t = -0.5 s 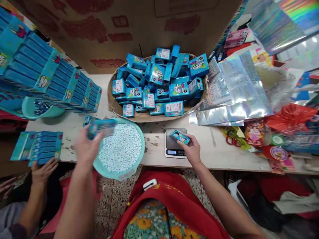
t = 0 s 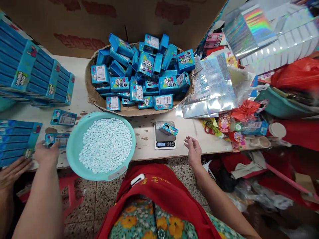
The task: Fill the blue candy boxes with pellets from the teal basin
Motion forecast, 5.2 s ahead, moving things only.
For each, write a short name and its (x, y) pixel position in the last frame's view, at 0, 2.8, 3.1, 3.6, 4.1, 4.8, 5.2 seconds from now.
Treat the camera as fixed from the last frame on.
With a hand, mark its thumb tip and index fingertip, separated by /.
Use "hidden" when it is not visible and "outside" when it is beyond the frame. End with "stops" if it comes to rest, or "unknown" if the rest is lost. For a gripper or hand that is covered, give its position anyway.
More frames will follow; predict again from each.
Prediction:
clear pen: (194, 127) (194, 127) (194, 127) (196, 129) (199, 130) (219, 126) (212, 116)
left hand: (65, 137)/(62, 137) (165, 118)/(168, 113) (199, 117)/(200, 103) (203, 112)/(203, 106) (231, 93)/(241, 91) (217, 84)/(215, 88) (220, 86)/(224, 90)
right hand: (191, 140)/(189, 138) (221, 113)/(221, 114) (220, 111)/(216, 109) (195, 130)/(193, 125) (200, 137)/(199, 138) (223, 122)/(219, 119) (215, 110)/(209, 110)

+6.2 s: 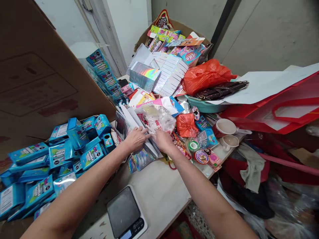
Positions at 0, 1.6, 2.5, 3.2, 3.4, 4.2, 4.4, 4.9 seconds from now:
clear pen: hidden (282, 166) (213, 202) (189, 195) (187, 203) outside outside outside
white paper sheet with handwriting: hidden (172, 159) (189, 205) (168, 199) (165, 202) stops
stack of holographic foil sheets: (137, 129) hidden (139, 138) stops
right hand: (153, 134)/(155, 133) (242, 173)/(249, 174) (206, 211)/(205, 202) (185, 195)/(189, 189) unknown

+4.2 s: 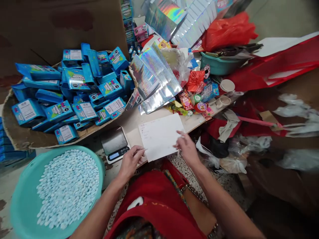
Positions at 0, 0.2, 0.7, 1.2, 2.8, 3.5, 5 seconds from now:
clear pen: (179, 143) (159, 149) (157, 154) (154, 160) hidden (166, 136) hidden
left hand: (145, 150)/(145, 152) (153, 149)/(153, 148) (153, 152)/(153, 153) (153, 159)/(154, 161) (188, 159)/(186, 156) (142, 144)/(145, 137) unknown
right hand: (178, 139)/(176, 136) (164, 154)/(158, 151) (162, 157)/(158, 156) (158, 162)/(158, 169) (228, 177)/(214, 171) (162, 131)/(160, 126) unknown

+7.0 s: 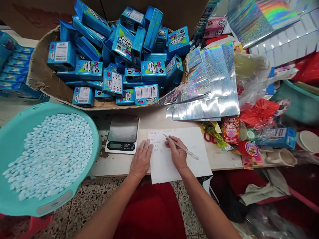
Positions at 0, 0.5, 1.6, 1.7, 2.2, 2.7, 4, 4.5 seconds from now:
clear pen: (181, 147) (179, 145) (176, 143) (176, 144) (178, 143) (178, 143) (177, 144) (181, 141)
right hand: (170, 140)/(169, 138) (163, 139)/(163, 137) (160, 137)/(161, 138) (160, 137)/(161, 138) (161, 137)/(161, 139) (161, 138)/(161, 139) (162, 138)/(162, 139) (165, 137)/(165, 138)

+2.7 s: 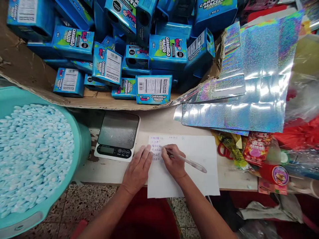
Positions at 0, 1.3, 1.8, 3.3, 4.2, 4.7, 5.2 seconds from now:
clear pen: (186, 161) (186, 161) (192, 159) hidden hidden hidden outside

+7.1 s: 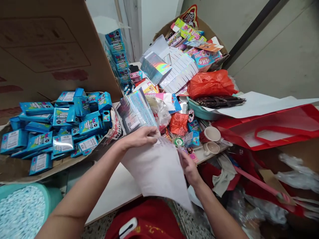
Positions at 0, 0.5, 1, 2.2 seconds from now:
white paper sheet with handwriting: (157, 169) (188, 169) (163, 126) (160, 118)
stack of holographic foil sheets: (137, 113) (137, 117) (126, 117) (140, 123)
left hand: (158, 141)/(157, 140) (152, 123)/(156, 122) (125, 123)/(130, 123) (98, 194)/(102, 187)
right hand: (184, 173)/(173, 148) (202, 167)/(200, 161) (170, 122)/(169, 121) (143, 152)/(147, 150)

